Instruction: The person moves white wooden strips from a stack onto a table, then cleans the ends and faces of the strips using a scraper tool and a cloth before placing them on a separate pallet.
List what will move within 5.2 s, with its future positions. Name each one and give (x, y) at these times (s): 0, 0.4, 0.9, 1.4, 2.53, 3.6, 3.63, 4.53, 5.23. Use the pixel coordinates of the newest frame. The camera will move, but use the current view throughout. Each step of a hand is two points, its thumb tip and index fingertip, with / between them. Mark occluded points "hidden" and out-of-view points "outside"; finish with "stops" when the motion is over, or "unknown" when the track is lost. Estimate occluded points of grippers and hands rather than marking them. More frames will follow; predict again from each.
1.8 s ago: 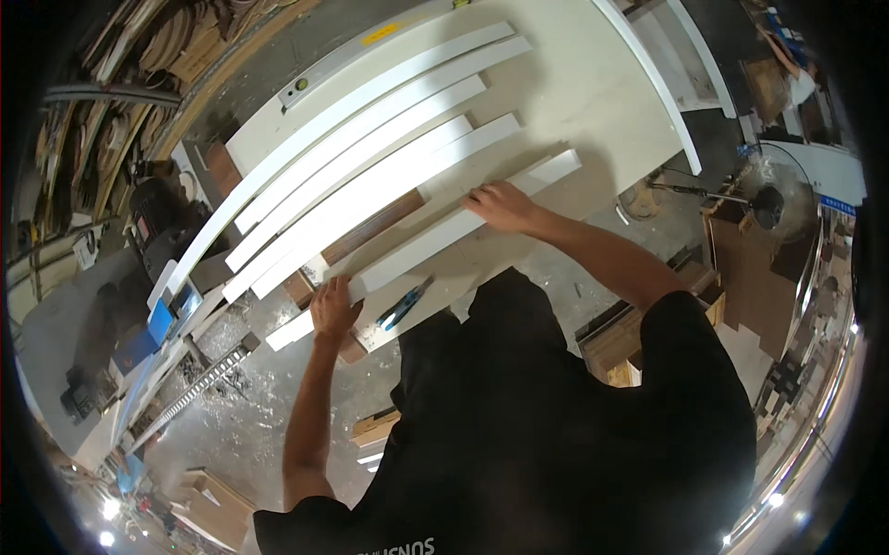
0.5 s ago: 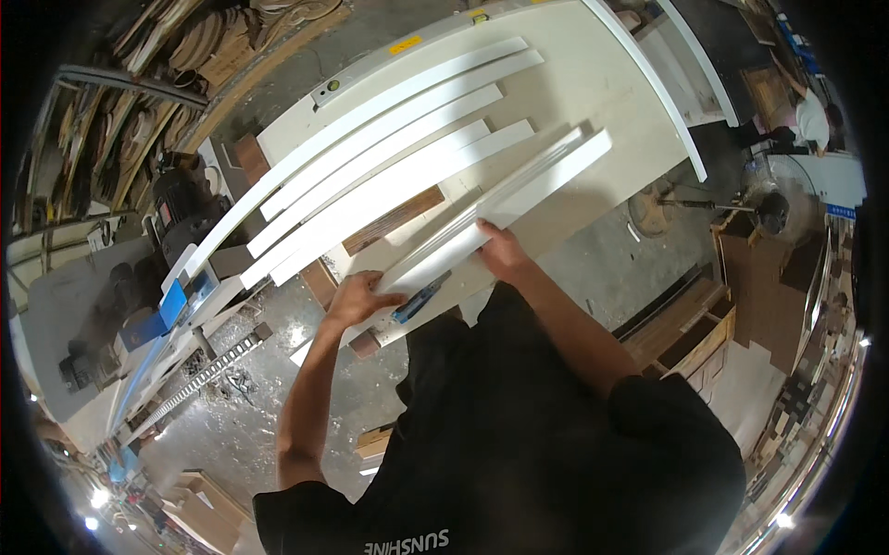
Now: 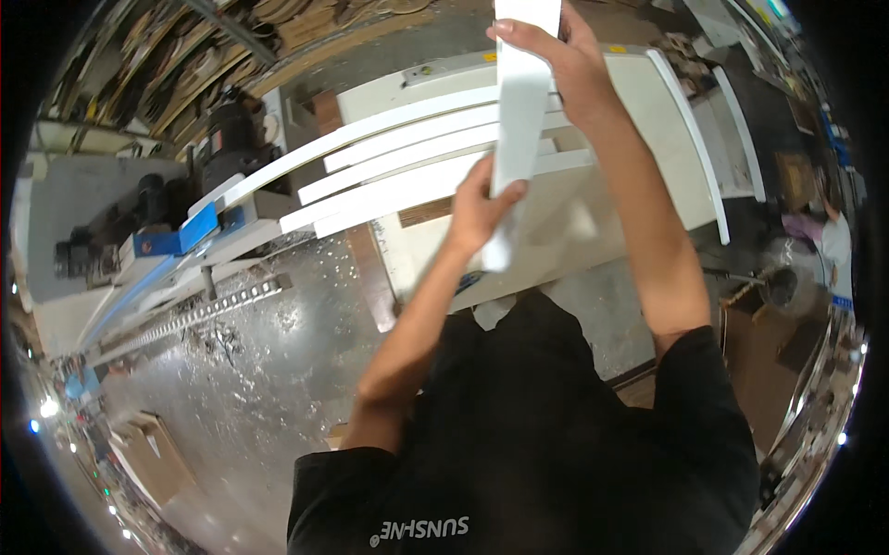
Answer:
bundle of white-faced chipboard strips: (522, 97) (416, 217) (476, 259) stops
white strip: (438, 187) (438, 187) (456, 183) (453, 183) (401, 130) (535, 77) stops
small bunch of white-faced strips: (417, 168) (417, 168) (417, 168) (417, 168) (417, 168) (443, 164) (443, 162) (454, 152) (404, 177)
left hand: (524, 190)/(507, 161) (479, 313)/(474, 307) (399, 212)/(389, 186) (383, 213)/(386, 199) (279, 209)/(263, 197) (417, 198)/(414, 172) (417, 195)/(412, 169) (440, 177)/(429, 151) (413, 195)/(387, 146)
right hand: (501, 35)/(510, 7) (459, 236)/(449, 185) (459, 279)/(448, 246) (493, 247)/(507, 225) (436, 154)/(438, 143) (539, 272)/(545, 257) (544, 272)/(550, 258) (506, 255)/(517, 234) (491, 189)/(478, 156)

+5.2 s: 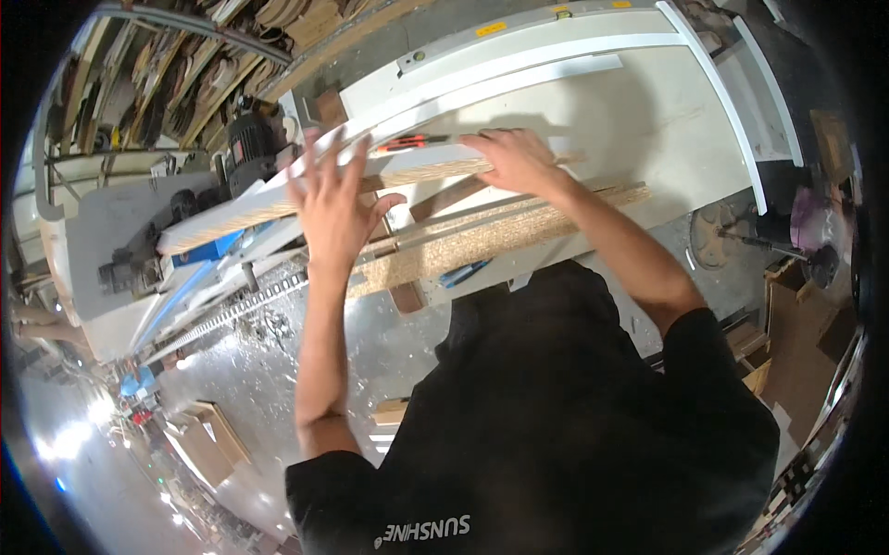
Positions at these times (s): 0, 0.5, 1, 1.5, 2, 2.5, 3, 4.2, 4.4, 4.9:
bundle of white-faced chipboard strips: (486, 239) (486, 239) (489, 237) (499, 231) (488, 229) (504, 219) (496, 225) (486, 230) stops
small bunch of white-faced strips: (389, 173) (475, 210) (482, 218) hidden hidden hidden hidden hidden hidden hidden
brown wooden block: (450, 197) (450, 197) (450, 197) (450, 197) (450, 197) (471, 184) (382, 189) (342, 278) stops
left hand: (388, 194)/(349, 156) (442, 230)/(424, 214) (442, 281)/(426, 222) (333, 282)/(318, 273) (344, 276)/(341, 265) (446, 209)/(430, 185) (371, 223)/(366, 222) (371, 302)/(353, 287) (374, 305)/(354, 289) (381, 310)/(361, 286)
right hand: (479, 171)/(461, 140) (539, 210)/(526, 177) (548, 232)/(520, 194) (647, 177)/(670, 172) (625, 186)/(628, 178) (622, 190)/(629, 174) (616, 187)/(617, 166) (506, 234)/(511, 180) (480, 254)/(475, 201) (484, 249)/(481, 201)

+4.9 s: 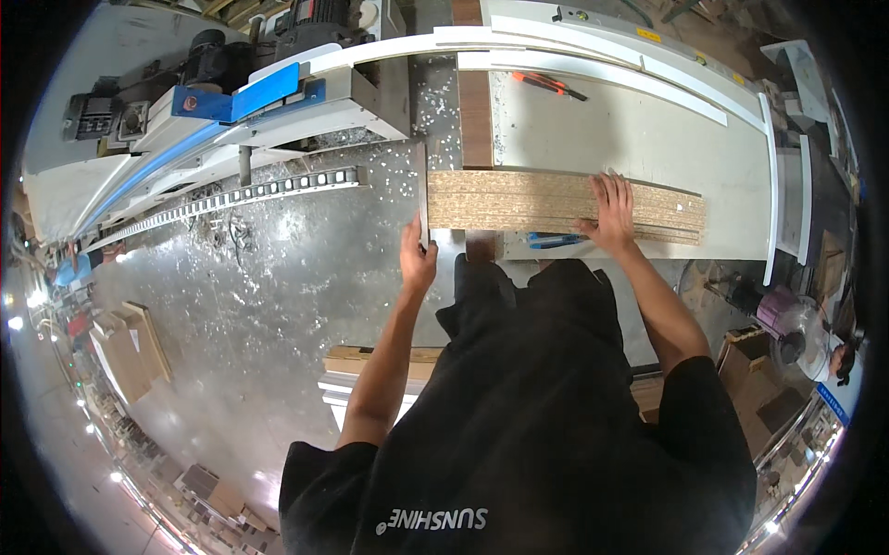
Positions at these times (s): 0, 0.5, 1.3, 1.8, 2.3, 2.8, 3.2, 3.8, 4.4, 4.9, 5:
left hand: (431, 245)/(419, 210) (429, 236)/(414, 213) (426, 209)/(417, 193) (416, 192)/(422, 182) (421, 190)/(424, 178) stops
right hand: (576, 221)/(595, 176) (572, 223)/(593, 175) (496, 230)/(495, 166) (488, 229)/(492, 166) (486, 231)/(492, 167) (486, 231)/(492, 166) (481, 230)/(493, 166) (476, 220)/(486, 164) (476, 220)/(486, 165) (476, 219)/(471, 175) (477, 222)/(473, 173)

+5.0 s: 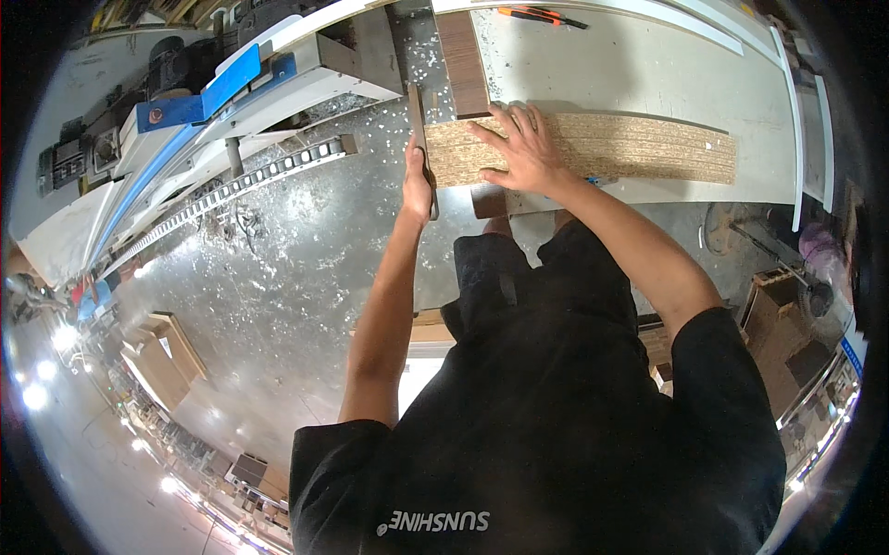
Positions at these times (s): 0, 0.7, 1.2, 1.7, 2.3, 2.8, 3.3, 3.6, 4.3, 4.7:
bundle of white-faced chipboard strips: (589, 146) (582, 146) (571, 143) (550, 142) (557, 146) (580, 144) (603, 150) (607, 158) (595, 164) (597, 166)
brown wooden block: (422, 148) (426, 153) (430, 151) (415, 146) (437, 146) (436, 139) (546, 76) (574, 105) stops
left hand: (414, 147)/(416, 133) (418, 150)/(420, 145) (422, 149)/(425, 139) (409, 138)/(436, 139) (424, 144)/(456, 149) (423, 141)/(444, 141) (539, 95)/(537, 59) (622, 32)/outside outside outside
right hand: (482, 176)/(469, 123) (473, 188)/(464, 116) (480, 186)/(467, 119) (484, 181)/(471, 115) (483, 189)/(472, 121) (485, 189)/(476, 120) (471, 193)/(463, 136) (458, 189)/(452, 131) (449, 169)/(449, 130) (454, 171)/(452, 133)

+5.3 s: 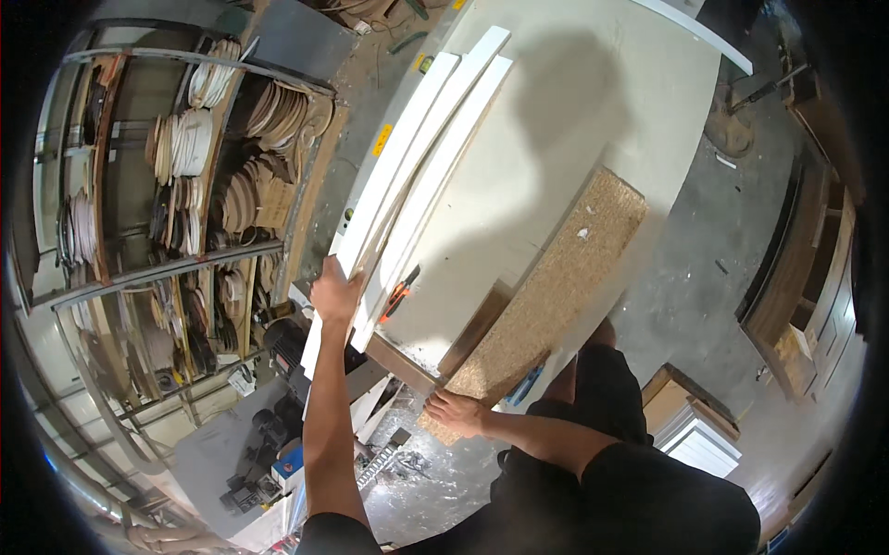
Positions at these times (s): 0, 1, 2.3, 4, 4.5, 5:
bundle of white-faced chipboard strips: (545, 305) (521, 331) (463, 395) (464, 388) (511, 342) (526, 315)
white strip: (375, 194) (472, 222) stops
blue-handled scraper: (524, 386) (524, 386) (480, 420) (447, 391) (407, 409) (470, 331)
left hand: (361, 274)/(336, 265) (522, 434)/(516, 432) (477, 435)/(479, 419) (448, 399)/(450, 384) (416, 407)/(406, 398) (479, 287)/(465, 274)
right hand: (448, 418)/(430, 404) (471, 421)/(434, 401) (481, 406)/(427, 392) (482, 408)/(430, 386) (480, 410)/(444, 380) (524, 373)/(480, 350)

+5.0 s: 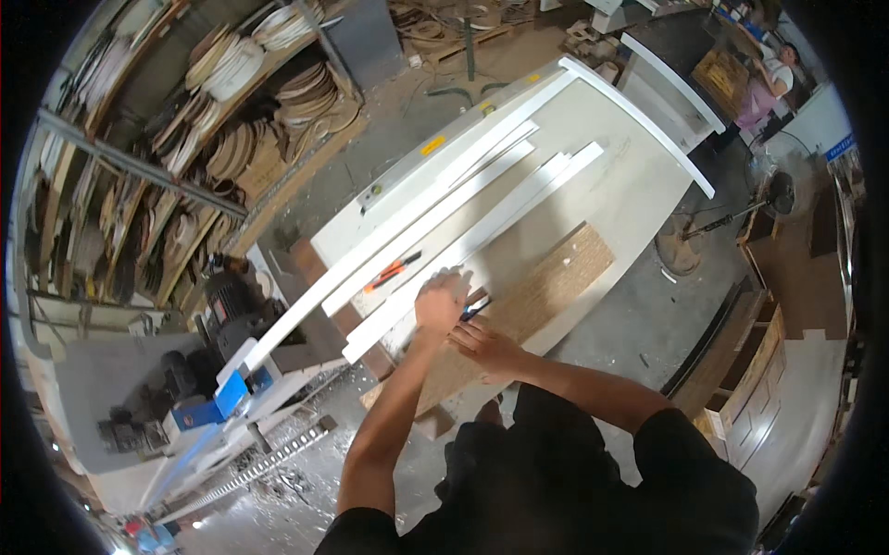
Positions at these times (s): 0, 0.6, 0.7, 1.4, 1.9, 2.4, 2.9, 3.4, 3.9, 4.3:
bundle of white-faced chipboard strips: (503, 322) (520, 318) (513, 318) (516, 322) (510, 326) (490, 337) (460, 337) (478, 351) (516, 376) (530, 388)
long white strip: (396, 226) (424, 208) (378, 236) (327, 249) stops
white strip: (428, 222) (428, 222) (428, 222) (431, 235) (427, 253) (427, 241) stops
left hand: (475, 284)/(465, 271) (445, 204)/(431, 179) (402, 235)/(388, 209) (425, 255)/(404, 242) (434, 267)/(411, 249) (418, 346)/(402, 344) (513, 462)/(504, 459) (506, 435)/(490, 434) (533, 385)/(518, 368) (519, 401)/(515, 377)
right hand: (484, 377)/(455, 341) (487, 349)/(465, 324) (486, 349)/(463, 325) (483, 352)/(467, 327) (493, 357)/(469, 326) (503, 345)/(473, 312) (512, 332)/(471, 296) (529, 348)/(488, 303) (554, 389)/(509, 352) (566, 401)/(535, 354)

